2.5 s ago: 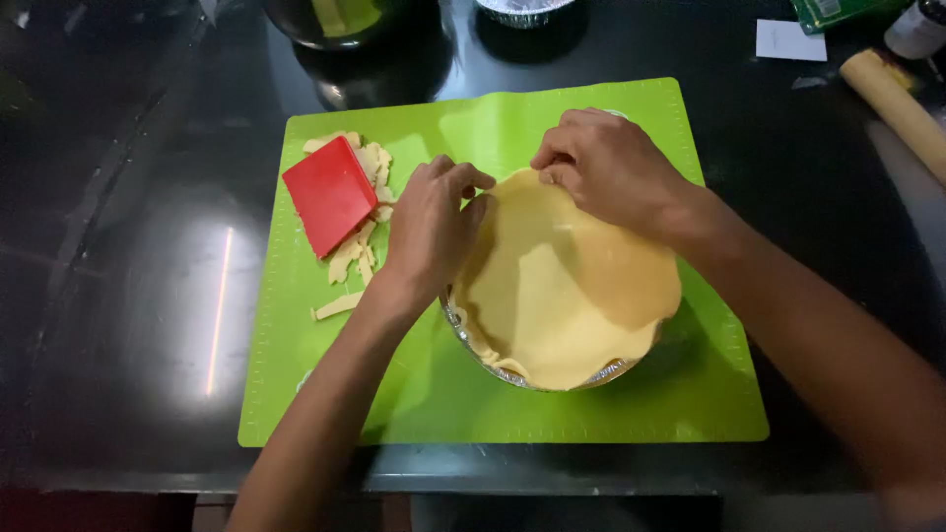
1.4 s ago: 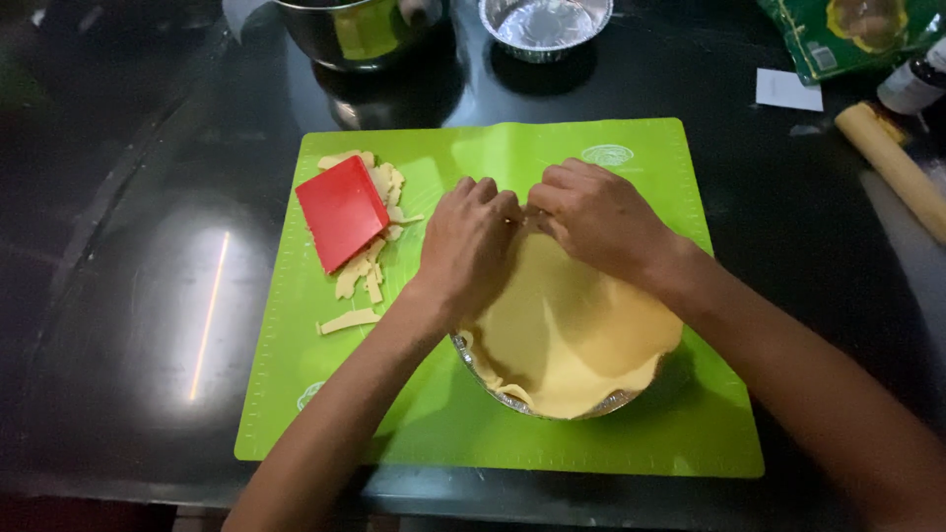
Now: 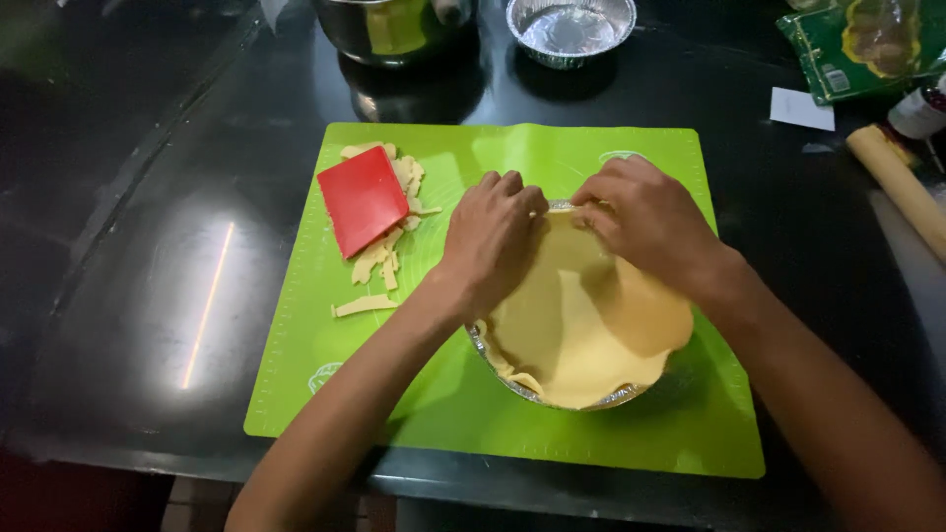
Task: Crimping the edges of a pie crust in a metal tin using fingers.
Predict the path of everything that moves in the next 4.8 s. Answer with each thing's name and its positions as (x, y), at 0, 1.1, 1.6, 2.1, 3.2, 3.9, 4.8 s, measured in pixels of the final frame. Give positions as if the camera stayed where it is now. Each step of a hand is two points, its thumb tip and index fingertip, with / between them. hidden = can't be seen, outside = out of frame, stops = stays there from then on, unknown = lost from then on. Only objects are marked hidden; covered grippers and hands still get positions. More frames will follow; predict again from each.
foil pie tin lined with dough: (576, 303) (577, 308) (571, 296) (569, 300) (563, 301) (561, 301) (572, 282)
left hand: (543, 220)/(537, 216) (561, 221)/(574, 192) (518, 229)/(502, 199) (528, 206)/(533, 202) (518, 227)/(524, 211) (506, 230)/(502, 228) (504, 216)/(493, 206)
right hand: (579, 214)/(582, 205) (604, 216)/(598, 193) (590, 202)/(586, 186) (559, 206)/(562, 200) (546, 216)/(550, 213) (535, 222)/(531, 215) (611, 246)/(647, 205)

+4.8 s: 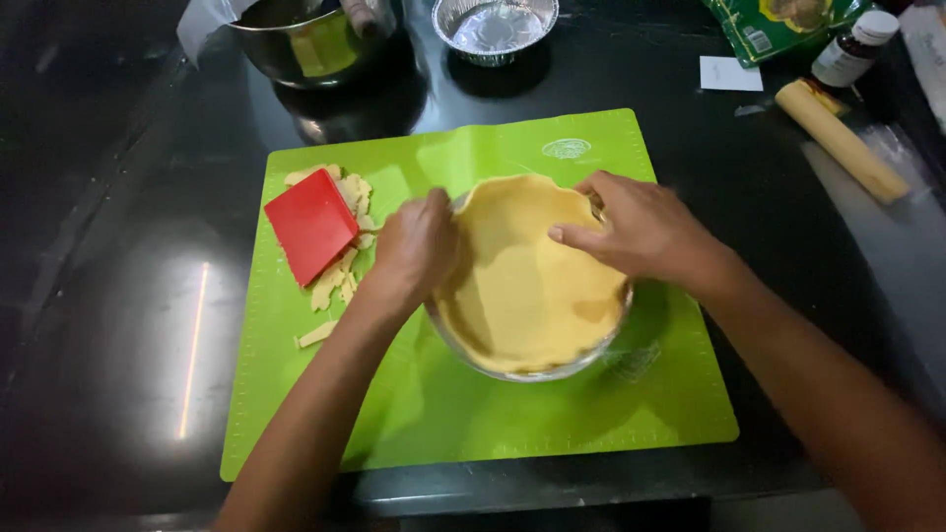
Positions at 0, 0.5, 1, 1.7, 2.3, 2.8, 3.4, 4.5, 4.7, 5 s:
foil pie tin lined with dough: (528, 278) (545, 286) (543, 289) (545, 293) (547, 299) (545, 295) stops
left hand: (452, 222)/(441, 214) (465, 222)/(465, 212) (485, 214)/(490, 210) (482, 220)/(478, 214) (483, 226)/(478, 221) (465, 249)/(463, 226) (457, 245)/(457, 235) (482, 220)/(486, 210) (489, 220)/(488, 216) (487, 226)/(485, 218)
right hand: (557, 237)/(587, 192) (534, 203)/(531, 180) (522, 201)/(518, 198) (505, 217)/(504, 207) (506, 218)/(510, 216) (495, 219)/(487, 208) (486, 227)/(474, 224) (512, 213)/(507, 199) (515, 216)/(509, 210) (515, 222)/(514, 217)

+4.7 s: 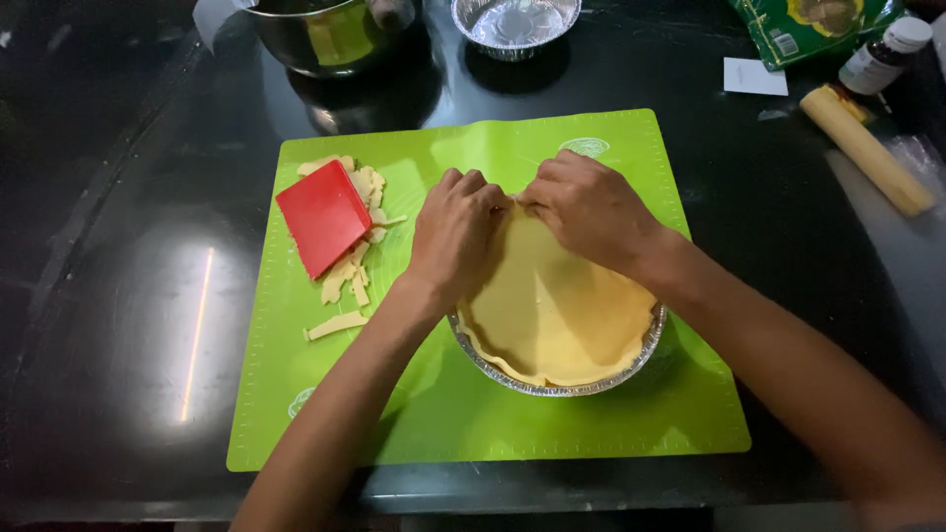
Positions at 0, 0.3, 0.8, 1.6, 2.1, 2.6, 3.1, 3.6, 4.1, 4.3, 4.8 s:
foil pie tin lined with dough: (556, 291) (554, 293) (555, 292) (550, 291) (541, 293) (543, 295) (542, 294) (523, 288) (533, 295) stops
left hand: (506, 212)/(504, 209) (503, 219)/(501, 210) (502, 222)/(497, 214) (486, 226)/(461, 202) (491, 216)/(499, 208) (486, 237)/(497, 212) (495, 233)/(503, 211) (470, 211)/(456, 206) (480, 216)/(477, 205) (481, 220)/(477, 205) (487, 209)/(480, 213)
right hand: (532, 209)/(527, 203) (532, 215)/(531, 210) (531, 217)/(536, 216) (562, 195)/(554, 176) (529, 208)/(526, 200) (532, 214)/(530, 212) (533, 215)/(527, 209) (565, 185)/(556, 160) (507, 213)/(506, 195) (508, 214)/(503, 201) (516, 206)/(513, 204)

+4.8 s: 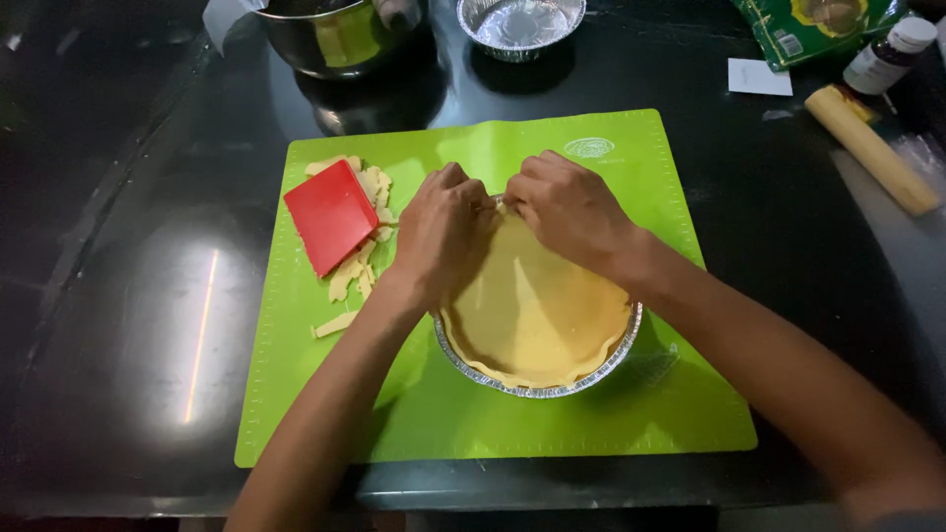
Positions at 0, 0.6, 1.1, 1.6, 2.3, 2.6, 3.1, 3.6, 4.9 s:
foil pie tin lined with dough: (537, 294) (535, 296) (530, 293) (552, 302) (552, 303) (551, 302) (537, 313) (541, 319) (538, 323)
left hand: (490, 209)/(483, 212) (492, 218)/(486, 214) (501, 213)/(494, 197) (518, 220)/(490, 227) (523, 212)/(496, 221) (518, 213)/(492, 222) (497, 212)/(480, 235) (488, 221)/(471, 244) (506, 216)/(491, 238)
right hand: (519, 205)/(517, 204) (520, 213)/(516, 213) (553, 222)/(565, 198) (526, 212)/(534, 204) (525, 211)/(542, 205) (525, 211)/(541, 203) (504, 232)/(511, 210) (508, 253)/(513, 214) (517, 238)/(519, 215)

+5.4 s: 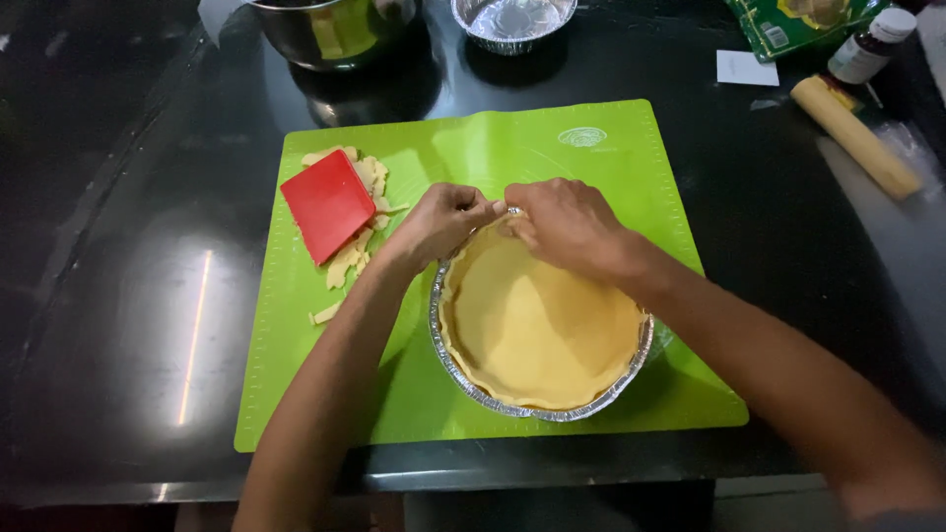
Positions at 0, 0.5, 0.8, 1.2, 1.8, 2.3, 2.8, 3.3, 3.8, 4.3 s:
left hand: (504, 203)/(488, 228) (496, 205)/(480, 229) (493, 207)/(480, 229) (473, 215)/(459, 242) (498, 213)/(502, 202) (498, 219)/(502, 215) (497, 219)/(498, 216) (517, 230)/(505, 194) (524, 223)/(503, 214) (514, 244)/(482, 248)
right hand: (508, 228)/(515, 214) (501, 243)/(509, 212) (496, 243)/(505, 206) (531, 221)/(552, 198) (538, 210)/(530, 199) (547, 222)/(541, 217) (533, 218)/(525, 211) (554, 189)/(541, 175) (579, 178)/(565, 160) (551, 225)/(551, 196)

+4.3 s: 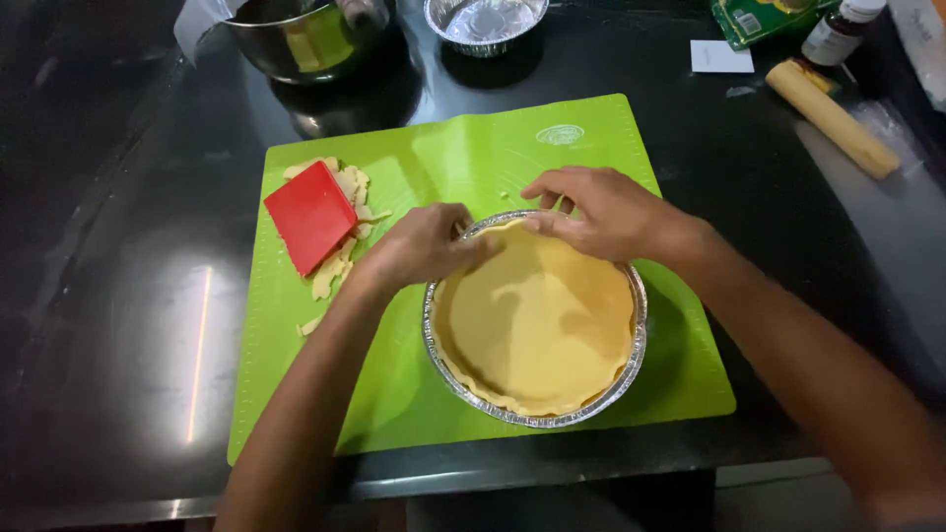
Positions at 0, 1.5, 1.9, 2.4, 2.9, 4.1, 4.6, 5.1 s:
foil pie tin lined with dough: (535, 318) (538, 320) (540, 320) (539, 319) (518, 293) (541, 296) stops
left hand: (496, 246)/(465, 252) (489, 229)/(468, 247) (465, 242)/(453, 256) (496, 258)/(467, 241) (465, 222)/(442, 224) (486, 201)/(479, 224) (474, 202)/(471, 223) (473, 201)/(471, 223)
right hand: (530, 226)/(530, 196) (507, 232)/(515, 220) (473, 241)/(487, 230) (486, 204)/(489, 198) (527, 222)/(536, 187) (512, 191)/(519, 200) (496, 222)/(494, 212) (493, 225)/(489, 215)

